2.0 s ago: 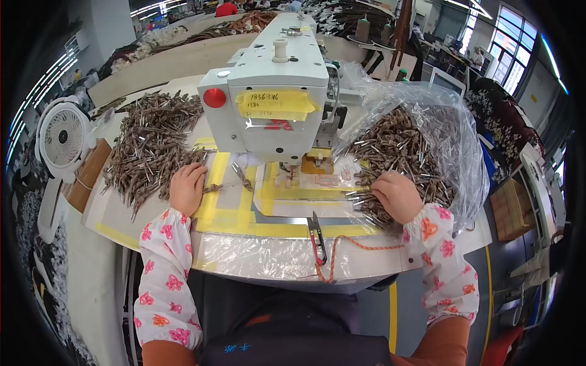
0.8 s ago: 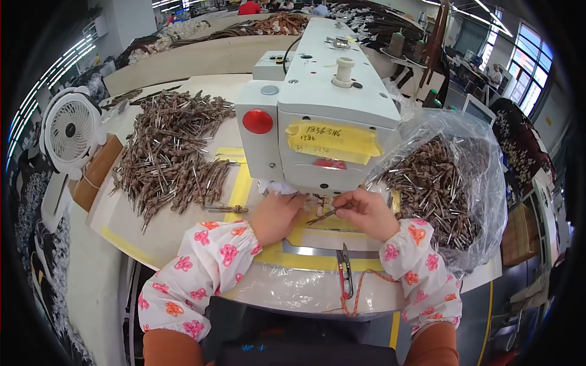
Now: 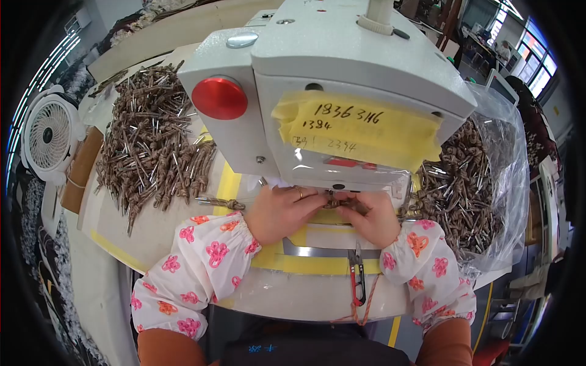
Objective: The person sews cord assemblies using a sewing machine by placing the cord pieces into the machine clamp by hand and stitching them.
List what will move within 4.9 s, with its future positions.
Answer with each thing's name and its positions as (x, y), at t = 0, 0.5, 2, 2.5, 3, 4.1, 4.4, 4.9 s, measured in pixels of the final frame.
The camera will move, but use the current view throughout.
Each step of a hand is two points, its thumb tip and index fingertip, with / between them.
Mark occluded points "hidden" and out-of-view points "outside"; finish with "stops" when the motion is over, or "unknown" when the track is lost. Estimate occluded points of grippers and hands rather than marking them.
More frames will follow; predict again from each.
brown knotted cord with metal tips: (333, 201) (332, 197) (323, 195) (325, 195) (329, 199) (244, 190) stops
brown knotted cord with metal tips: hidden hidden hidden hidden hidden (335, 218) (330, 198) (330, 200)
left hand: (315, 210)/(325, 200) (308, 202)/(321, 191) (302, 202)/(325, 184) (302, 206)/(316, 192) (299, 204)/(319, 192) (301, 194)/(311, 183) (311, 201)/(324, 190) (301, 202)/(322, 187)
right hand: (338, 212)/(336, 197) (338, 202)/(339, 189) (358, 213)/(345, 201) (356, 211)/(346, 200) (350, 206)/(344, 194) (352, 224)/(346, 211) (342, 202)/(338, 186) (347, 206)/(341, 192)

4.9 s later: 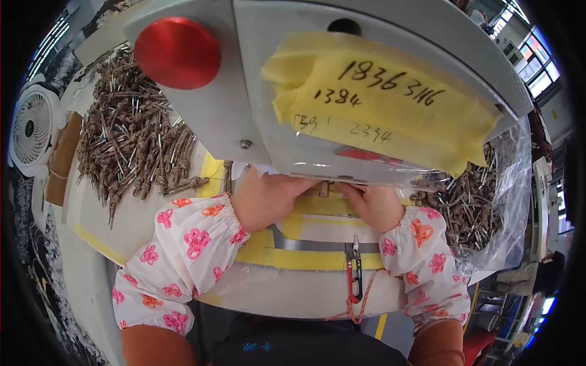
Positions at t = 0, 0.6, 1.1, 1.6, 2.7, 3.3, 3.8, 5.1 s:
brown knotted cord with metal tips: (325, 187) (323, 184) (324, 183) (328, 187) (279, 181) (218, 171) stops
brown knotted cord with metal tips: hidden hidden hidden hidden (479, 144) (323, 195) (327, 185) (325, 184)
left hand: (293, 189)/(318, 173) (283, 185)/(312, 172) (291, 181)/(320, 168) (289, 185)/(313, 175) (247, 178)/(259, 165) (317, 194)/(323, 183) (307, 189)/(319, 174) (304, 194)/(317, 186)
right hand: (344, 194)/(339, 178) (351, 195)/(341, 184) (354, 195)/(339, 178) (346, 195)/(341, 174) (456, 152)/(457, 150) (343, 198)/(339, 185) (341, 187)/(341, 172) (335, 185)/(334, 166)

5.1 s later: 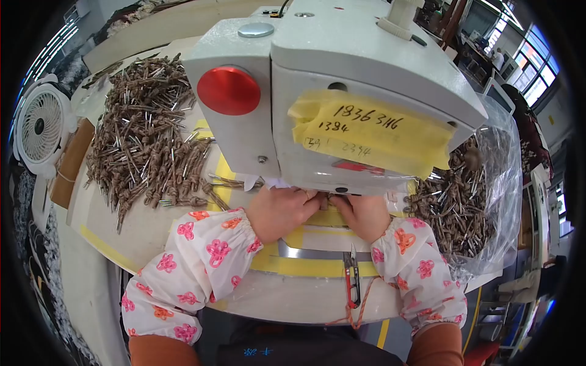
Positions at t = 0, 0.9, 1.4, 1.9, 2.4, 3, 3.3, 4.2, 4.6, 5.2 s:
brown knotted cord with metal tips: (325, 198) (325, 197) (326, 198) (322, 197) (323, 194) (262, 184) (230, 178) stops
brown knotted cord with metal tips: hidden hidden hidden hidden hidden (460, 174) (457, 184) (329, 199) stops
left hand: (306, 207)/(317, 200) (300, 203)/(316, 190) (303, 203)/(315, 194) (295, 205)/(313, 195) (299, 206)/(320, 194) (285, 206)/(296, 190) (305, 201)/(317, 184) (309, 201)/(323, 188) (301, 200)/(321, 188) (296, 199)/(316, 190)
right hand: (334, 199)/(333, 182) (347, 212)/(337, 201) (347, 208)/(339, 200) (345, 207)/(338, 191) (340, 203)/(336, 191) (454, 178)/(465, 181) (450, 188)/(456, 183) (342, 198)/(339, 183) (338, 202)/(334, 185) (346, 206)/(342, 201)

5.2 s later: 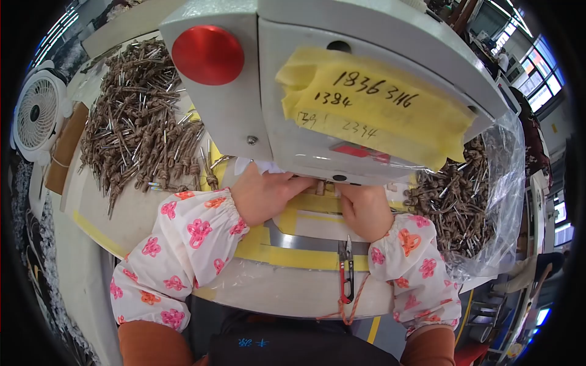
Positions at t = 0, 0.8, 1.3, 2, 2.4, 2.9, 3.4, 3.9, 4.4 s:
brown knotted cord with metal tips: (324, 186) (322, 173) (322, 173) (315, 172) (261, 176) hidden hidden hidden hidden
brown knotted cord with metal tips: hidden hidden hidden hidden hidden (455, 168) (325, 188) (306, 195) (308, 197)
left hand: (290, 186)/(313, 177) (292, 186)/(312, 181) (294, 186)/(314, 180) (297, 188)/(315, 177) (230, 183)/(245, 171) (297, 188)/(309, 176) (308, 211)/(317, 199) (298, 196)/(300, 189) (305, 203)/(307, 196)
right hand: (344, 196)/(339, 190) (330, 189)/(330, 174) (328, 184)/(328, 172) (322, 182)/(324, 177) (385, 206)/(392, 203) (449, 184)/(449, 177) (326, 193)/(329, 185) (313, 206)/(321, 195) (316, 205)/(324, 197)

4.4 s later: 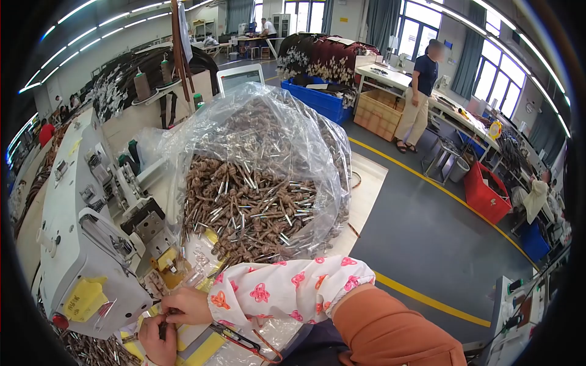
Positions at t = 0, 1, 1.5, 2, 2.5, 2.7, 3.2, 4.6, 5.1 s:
brown knotted cord with metal tips: (164, 320) (162, 319) (164, 314) (173, 309) (170, 300) (170, 300) (169, 302) (159, 295) (155, 300)
left hand: (169, 324)/(164, 320) (164, 324)/(162, 320) (162, 324)/(161, 318) (166, 323)/(163, 316) (158, 320)/(155, 306) (160, 321)/(158, 305) (156, 320)/(156, 306) (155, 321)/(160, 307) (159, 319)/(164, 303)
right hand: (170, 320)/(170, 312) (171, 317)/(169, 310) (173, 319)/(168, 310) (174, 315)/(166, 306) (175, 303)/(167, 295) (171, 301)/(165, 296) (179, 303)/(173, 301) (179, 302)/(173, 295) (177, 304)/(178, 300)

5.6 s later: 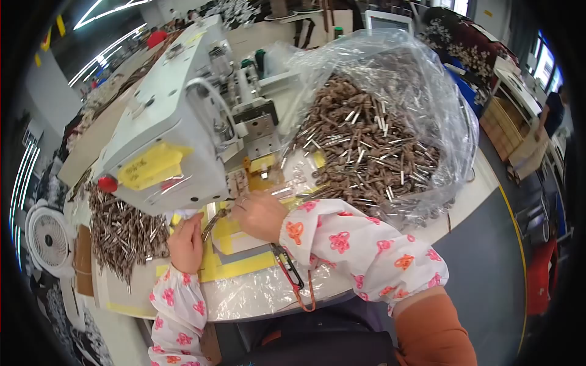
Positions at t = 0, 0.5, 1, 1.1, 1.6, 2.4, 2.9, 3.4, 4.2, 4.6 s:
brown knotted cord with metal tips: (215, 221) (179, 229) stops
brown knotted cord with metal tips: hidden (309, 152) (230, 211) (235, 208) (233, 218) (239, 218) (233, 222) (237, 205) stops
left hand: (197, 226)/(198, 217) (223, 220)/(224, 204) (216, 217)/(222, 209) (217, 217)/(222, 209) (234, 230)/(228, 213) (236, 231)/(233, 218) (233, 227)/(232, 219) (220, 215)/(228, 204) (222, 213)/(227, 205) (217, 214)/(224, 202)
right hand: (239, 224)/(239, 216) (311, 174)/(312, 171) (232, 226)/(227, 216) (239, 225)/(239, 219) (247, 214)/(244, 204) (241, 224)/(241, 213) (243, 227)/(240, 218) (248, 208)/(246, 198) (252, 206)/(242, 202) (255, 209)/(243, 201)

